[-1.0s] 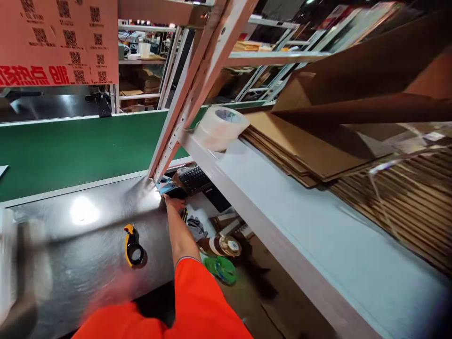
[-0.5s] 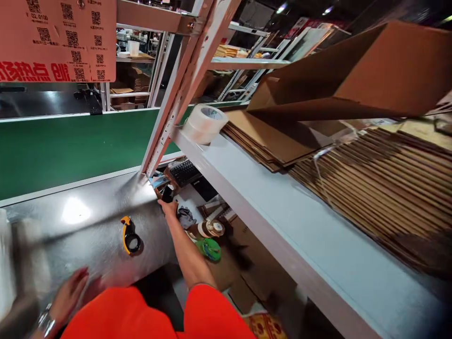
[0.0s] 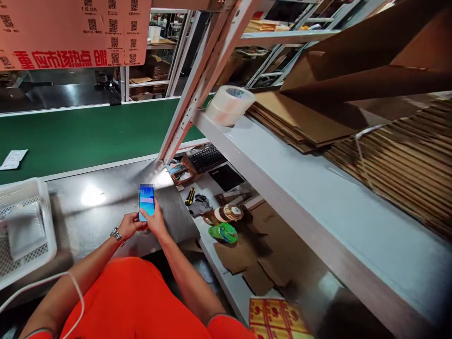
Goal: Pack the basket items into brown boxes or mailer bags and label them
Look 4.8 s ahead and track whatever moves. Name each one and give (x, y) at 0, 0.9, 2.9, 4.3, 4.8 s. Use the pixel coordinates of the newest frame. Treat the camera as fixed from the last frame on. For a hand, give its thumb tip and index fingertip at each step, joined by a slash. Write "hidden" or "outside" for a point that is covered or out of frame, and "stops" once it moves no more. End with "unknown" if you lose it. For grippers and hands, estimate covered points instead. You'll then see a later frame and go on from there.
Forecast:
smartphone: (146, 202) (140, 206) stops
left hand: (150, 225)/(146, 221) (142, 226)/(140, 221) stops
right hand: (141, 210)/(149, 198) (136, 220)/(138, 211) (146, 201)/(147, 206) unknown

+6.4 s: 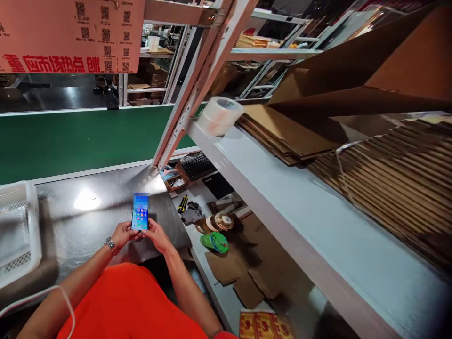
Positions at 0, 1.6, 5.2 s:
smartphone: (141, 212) (177, 183) (177, 183)
white bubble pouch: hidden outside (81, 237)
left hand: (143, 232)/(140, 228) (9, 233)/outside (86, 242)/(73, 237)
right hand: (141, 230)/(140, 220) (139, 211)/(145, 211) (116, 230)/(119, 221)

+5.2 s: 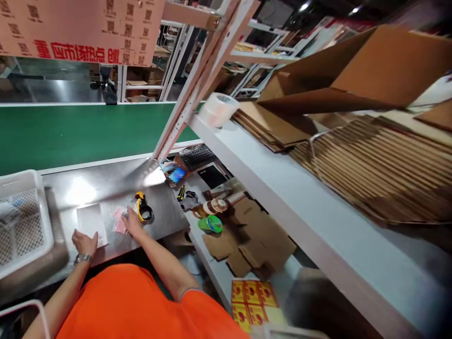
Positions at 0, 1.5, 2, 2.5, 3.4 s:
white bubble pouch: (91, 224) hidden (89, 235) (90, 234) (86, 227)
small clear packet of pink items: (120, 220) (123, 216) (123, 216) (123, 216) (110, 228)
right hand: (123, 218)/(125, 210) (111, 229)/(114, 230) (105, 229)/(107, 233) (109, 231)/(106, 232) (112, 225)/(115, 224)

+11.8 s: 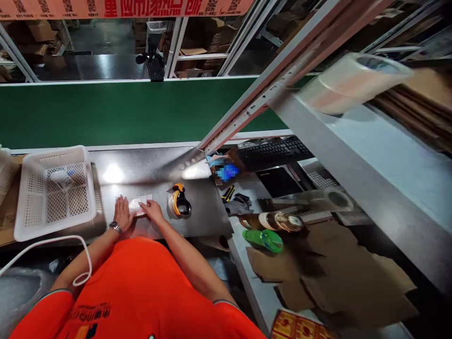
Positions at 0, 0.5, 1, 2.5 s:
right hand: (142, 204)/(144, 205) (140, 208)/(146, 208) (140, 211)/(144, 208) (193, 209)/(189, 209)

